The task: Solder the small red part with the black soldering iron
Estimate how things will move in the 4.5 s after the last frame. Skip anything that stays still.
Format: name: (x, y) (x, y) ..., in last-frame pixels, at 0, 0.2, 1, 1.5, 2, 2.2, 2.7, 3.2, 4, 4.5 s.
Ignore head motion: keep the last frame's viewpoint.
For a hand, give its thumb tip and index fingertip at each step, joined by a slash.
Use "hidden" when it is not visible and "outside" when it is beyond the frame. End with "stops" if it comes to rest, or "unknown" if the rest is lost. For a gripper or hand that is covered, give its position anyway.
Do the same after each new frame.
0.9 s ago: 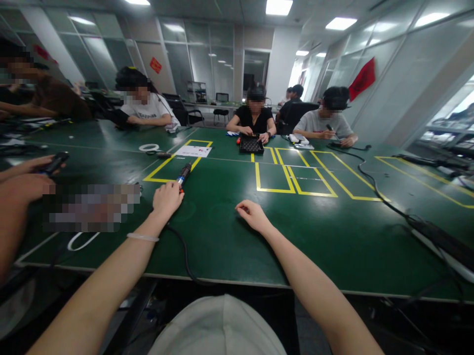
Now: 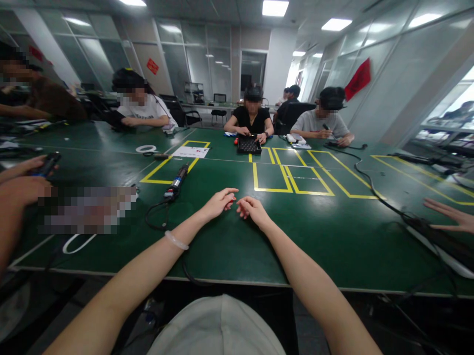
black soldering iron: (177, 182) (177, 182) (177, 182) (177, 182) (177, 182) (179, 181) (187, 182) (231, 200) stops
small red part: hidden (241, 204) (241, 204) (239, 204) (239, 203) (239, 204) (238, 205) (238, 208) (239, 214) (238, 214)
left hand: (236, 195)/(239, 192) (244, 199)/(246, 195) (240, 206)/(240, 204) (238, 207)/(239, 204) (214, 196)/(215, 188) (183, 194)/(172, 185) (190, 199)/(182, 190) (232, 222)/(226, 208) (235, 223)/(234, 203) (235, 223)/(235, 203)
right hand: (239, 201)/(238, 205) (240, 200)/(241, 203) (240, 201)/(243, 202) (237, 206)/(241, 205) (241, 207)/(242, 202) (241, 208)/(240, 202) (240, 208)/(240, 204) (240, 212)/(239, 208) (241, 217)/(240, 213) (238, 215)/(236, 215)

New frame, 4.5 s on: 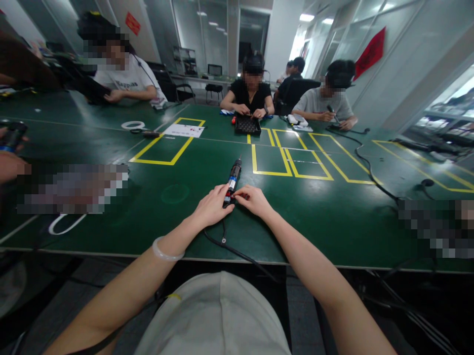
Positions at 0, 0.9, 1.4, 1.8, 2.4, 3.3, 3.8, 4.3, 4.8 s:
black soldering iron: (232, 182) (231, 179) (203, 162) (184, 157) stops
left hand: (233, 206)/(233, 185) (236, 197)/(236, 182) (208, 179)/(206, 166) (186, 172)/(183, 159) (183, 169)/(177, 166) (241, 194)/(238, 191) (239, 198)/(238, 195) (188, 175)/(182, 165) (184, 172)/(177, 165)

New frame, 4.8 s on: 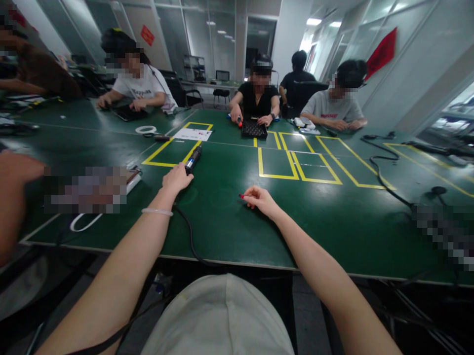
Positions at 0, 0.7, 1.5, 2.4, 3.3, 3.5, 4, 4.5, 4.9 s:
black soldering iron: (192, 162) (220, 177) (237, 183) (237, 182) (211, 171) (200, 166) (194, 164) stops
left hand: (192, 175)/(186, 168) (221, 195)/(216, 181) (237, 207)/(235, 188) (239, 202)/(238, 188) (211, 188)/(208, 175) (200, 180)/(196, 170) (194, 179)/(190, 176) (193, 180)/(189, 175) (190, 175)/(185, 174)
right hand: (243, 198)/(246, 197) (241, 199)/(245, 196) (240, 204)/(239, 204) stops

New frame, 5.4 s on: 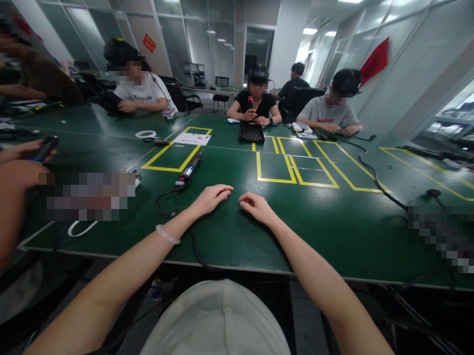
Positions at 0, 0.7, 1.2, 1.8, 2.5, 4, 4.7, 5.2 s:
black soldering iron: (189, 171) (189, 171) (190, 168) (208, 177) (236, 186) stops
left hand: (229, 192)/(232, 188) (238, 200)/(243, 188) (194, 181)/(184, 174) (211, 195)/(204, 185) (235, 207)/(231, 195) (239, 207)/(233, 190) (238, 207)/(235, 192) (240, 203)/(234, 192)

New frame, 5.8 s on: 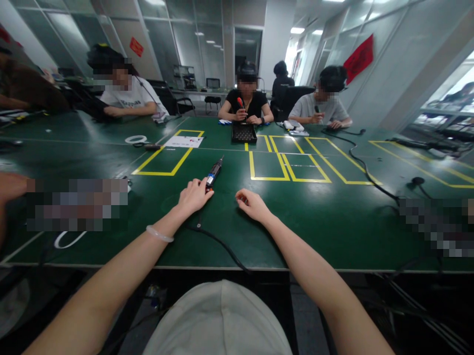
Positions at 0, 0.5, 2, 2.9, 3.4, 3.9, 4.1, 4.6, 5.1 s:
black soldering iron: (212, 176) (180, 167) (228, 185) (234, 187) stops
small red part: hidden hidden (220, 194) (233, 201) (234, 203) (234, 203) (235, 202) (237, 198) (235, 203)
left hand: (214, 191)/(208, 181) (186, 180)/(180, 173) (223, 198)/(220, 192) (228, 209)/(233, 189) stops

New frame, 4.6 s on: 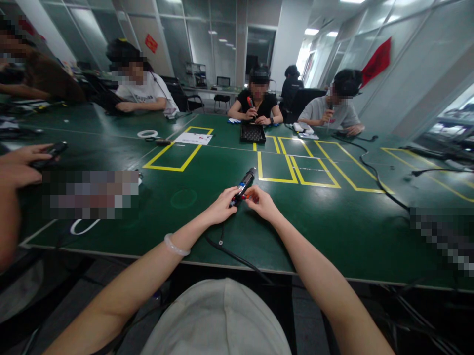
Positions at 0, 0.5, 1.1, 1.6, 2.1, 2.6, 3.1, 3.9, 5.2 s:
black soldering iron: (243, 186) (243, 187) (243, 187) (243, 187) (244, 186) (215, 172) (179, 164) (178, 163) (178, 168)
left hand: (234, 209)/(244, 191) (233, 207)/(244, 190) (235, 207)/(239, 189) (239, 206)/(241, 189) (242, 204)/(241, 188) (214, 188)/(210, 175) (184, 176)/(176, 168) (181, 174)/(174, 173) (238, 203)/(241, 192)

